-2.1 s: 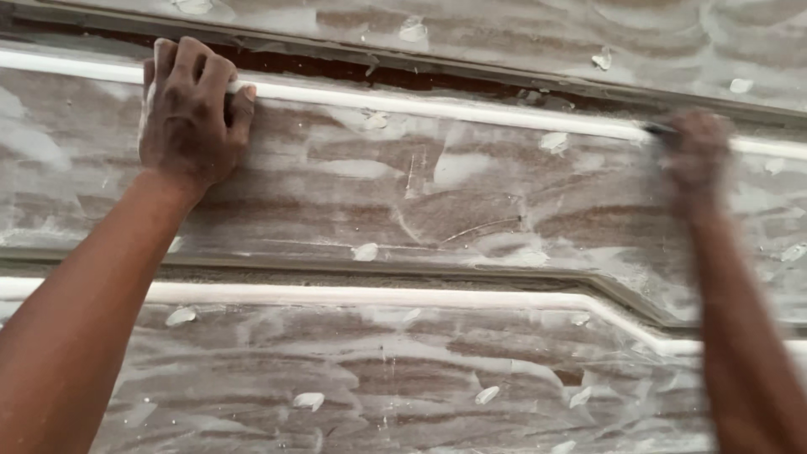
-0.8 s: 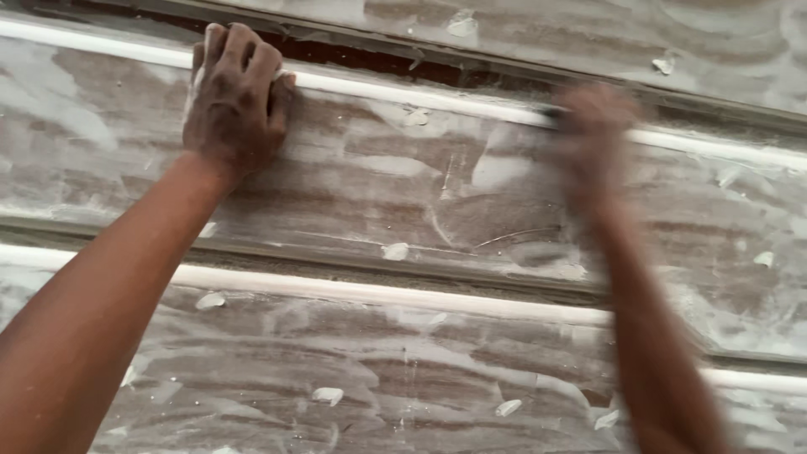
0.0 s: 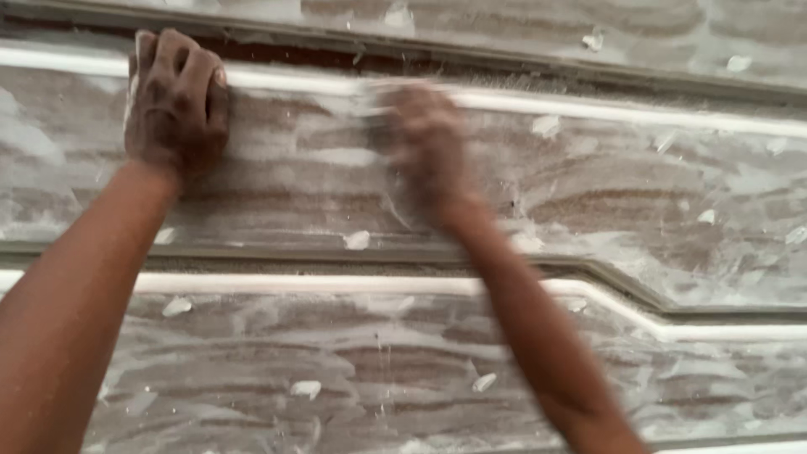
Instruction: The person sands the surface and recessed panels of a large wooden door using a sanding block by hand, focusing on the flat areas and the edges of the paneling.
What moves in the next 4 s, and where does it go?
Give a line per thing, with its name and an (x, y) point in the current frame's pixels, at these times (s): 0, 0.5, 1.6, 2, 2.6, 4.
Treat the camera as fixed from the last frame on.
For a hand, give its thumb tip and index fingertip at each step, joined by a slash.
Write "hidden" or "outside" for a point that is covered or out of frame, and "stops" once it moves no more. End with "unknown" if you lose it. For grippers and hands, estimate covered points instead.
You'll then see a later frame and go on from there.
blue-grey sanding pad: (381, 113) (387, 116) (673, 150) (702, 144) (396, 125) (635, 133)
left hand: (212, 76)/(206, 90) (208, 83)/(205, 87) (181, 101)/(191, 101) (186, 94)/(192, 92) (182, 93)/(189, 92) (194, 86)/(197, 86)
right hand: (430, 122)/(416, 116) (398, 141)/(404, 106) (637, 151)/(670, 105) (700, 167)/(740, 117) (401, 146)/(402, 113) (607, 133)/(604, 118)

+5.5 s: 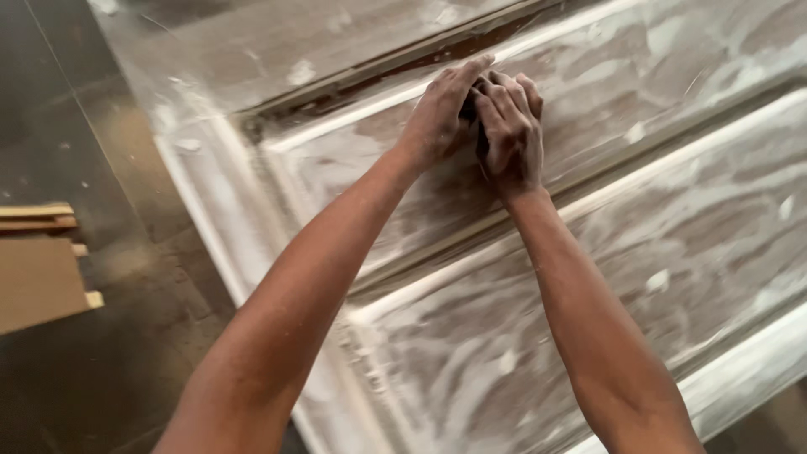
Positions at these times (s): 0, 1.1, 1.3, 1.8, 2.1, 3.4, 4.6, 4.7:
blue-grey sanding pad: (470, 103) (470, 62) (488, 18) (493, 28) (531, 4) (533, 32) (402, 68) (528, 43)
worn grey-brown sandpaper piece: hidden hidden hidden (619, 41) hidden (564, 91) (558, 95) (558, 98)
left hand: (479, 103)/(495, 54) (451, 93)/(491, 34) (462, 36)/outside (471, 45)/(504, 12) (492, 25)/outside (496, 58)/(530, 34) (370, 91)/(414, 68) (479, 78)/(519, 40)
right hand: (485, 98)/(480, 79) (558, 57)/(586, 62) (533, 49)/(557, 39) (603, 42)/(638, 28) (593, 37)/(621, 13) (551, 87)/(570, 88) stops

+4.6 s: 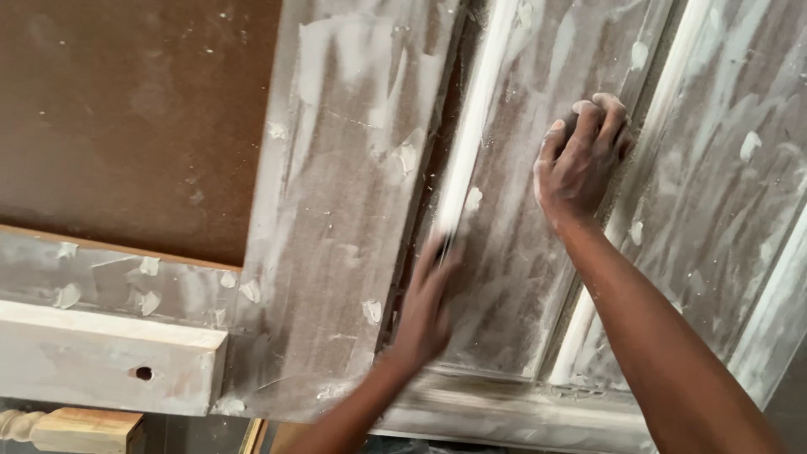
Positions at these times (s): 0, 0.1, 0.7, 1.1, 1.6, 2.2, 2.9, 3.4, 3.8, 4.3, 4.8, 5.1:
blue-grey sanding pad: (445, 248) (500, 105) (490, 96) (520, 28) outside (486, 143) (510, 41) (454, 262) (493, 109) (474, 167) (456, 222) (448, 273)
worn grey-brown sandpaper piece: (571, 122) (573, 124) (595, 87) (608, 66) (625, 37) (623, 22) (618, 9) (617, 26) (622, 21) (609, 31) (592, 75) (621, 97)
left hand: (443, 286)/(462, 251) (487, 169)/(494, 117) (490, 141)/(498, 103) (521, 99)/(520, 52) outside (528, 198)/(499, 144) (557, 108)/(512, 48) (488, 316)/(449, 261) (512, 170)/(500, 114) (559, 41)/outside (487, 283)/(462, 223) (476, 320)/(457, 254)
right hand: (559, 122)/(574, 112) (559, 122)/(576, 113) (583, 31)/(599, 32) (584, 32)/(598, 34) (634, 14)/(628, 36) (611, 22)/(623, 36) (613, 3)/(627, 19) (612, 23)/(625, 30) (616, 28)/(629, 30) (598, 25)/(620, 35) (587, 71)/(634, 50) (600, 93)/(649, 93)

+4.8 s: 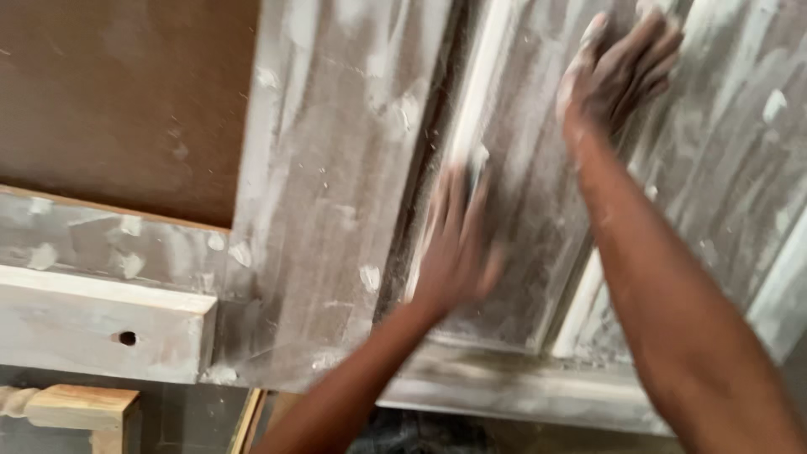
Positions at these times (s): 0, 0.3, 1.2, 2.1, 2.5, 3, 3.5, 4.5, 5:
blue-grey sanding pad: (470, 180) (461, 234) (462, 222) (412, 312) (413, 323) (436, 270) (430, 254) (435, 287) (444, 235)
worn grey-brown sandpaper piece: (620, 25) (652, 49) (635, 47) (434, 237) (334, 331) (336, 332) (335, 340) stops
left hand: (501, 247)/(477, 180) (489, 284)/(472, 213) (484, 273)/(463, 215) (420, 330)/(413, 303) (333, 343)/(307, 324) (345, 343)/(319, 326) (344, 348)/(317, 332) (335, 350)/(310, 341) (333, 344)/(309, 338)
right hand: (617, 20)/outside (631, 44)/(683, 45) (614, 44)/(660, 37) (426, 314)/(389, 319) (436, 337)/(408, 337) (456, 318)/(435, 319) (435, 275)/(425, 279) (459, 302)/(429, 290) (469, 284)/(434, 270)

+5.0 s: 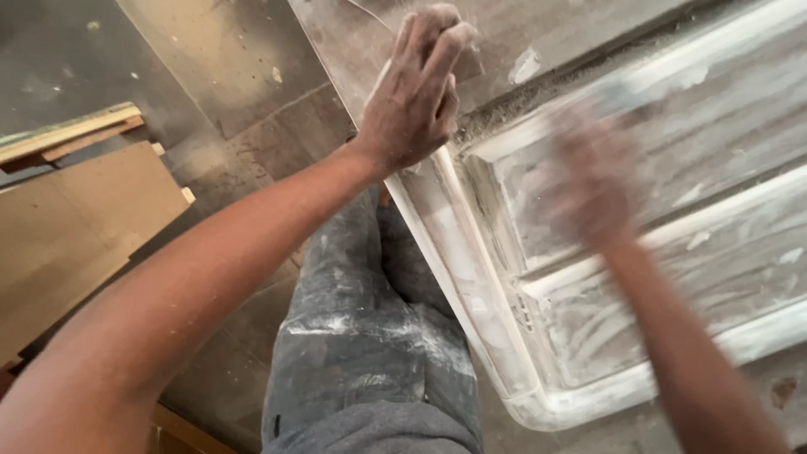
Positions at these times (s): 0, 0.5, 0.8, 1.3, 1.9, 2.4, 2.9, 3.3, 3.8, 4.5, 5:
blue-grey sanding pad: (605, 101) (738, 69) (542, 125) (642, 97) (541, 138) (614, 112) (595, 122) (521, 142) (578, 120) (602, 155) (603, 68)
left hand: (444, 76)/(469, 28) (439, 84)/(468, 43) (443, 83)/(469, 42) (441, 80)/(467, 42) (443, 83)/(466, 46) (439, 80)/(461, 50) (446, 75)/(467, 38) (439, 79)/(464, 44) (441, 80)/(466, 44) (454, 86)/(487, 49) outside
right hand: (552, 168)/(556, 123) (622, 126)/(662, 79) (507, 198)/(525, 145) (600, 168)/(584, 118) (538, 164)/(525, 137) (564, 144)/(551, 119) (539, 174)/(524, 138) (538, 176)/(513, 142) (557, 139)/(542, 132) (617, 150)/(687, 141) (613, 67)/(647, 46)

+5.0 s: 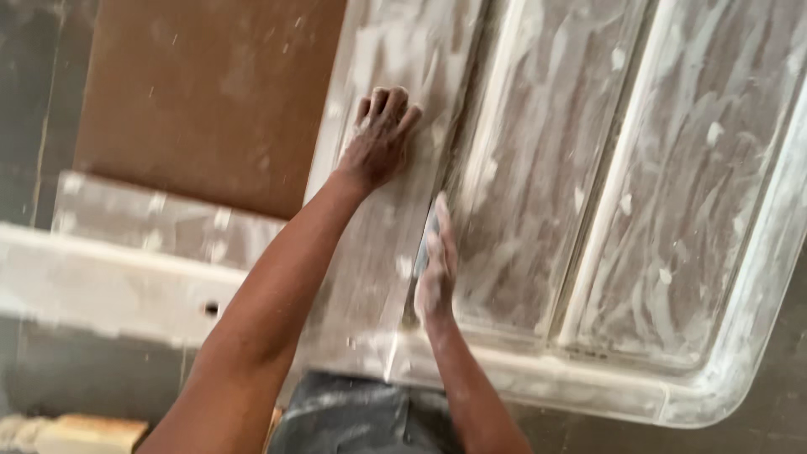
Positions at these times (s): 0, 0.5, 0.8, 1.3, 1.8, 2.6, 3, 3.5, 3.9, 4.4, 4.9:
blue-grey sanding pad: (427, 240) (482, 46) (469, 95) (463, 92) outside (473, 86) outside outside (452, 178) (460, 141) (454, 148)
left hand: (405, 138)/(417, 112) (452, 27)/outside outside outside outside outside outside outside outside (449, 12)/outside (446, 23)/(458, 0)
right hand: (429, 238)/(437, 205) (478, 69)/(486, 54) (470, 84)/(472, 69) (473, 71)/(475, 56) outside (468, 64)/(478, 41) outside outside (472, 120)/(478, 92) (463, 134)/(463, 111) (450, 144)/(453, 125)

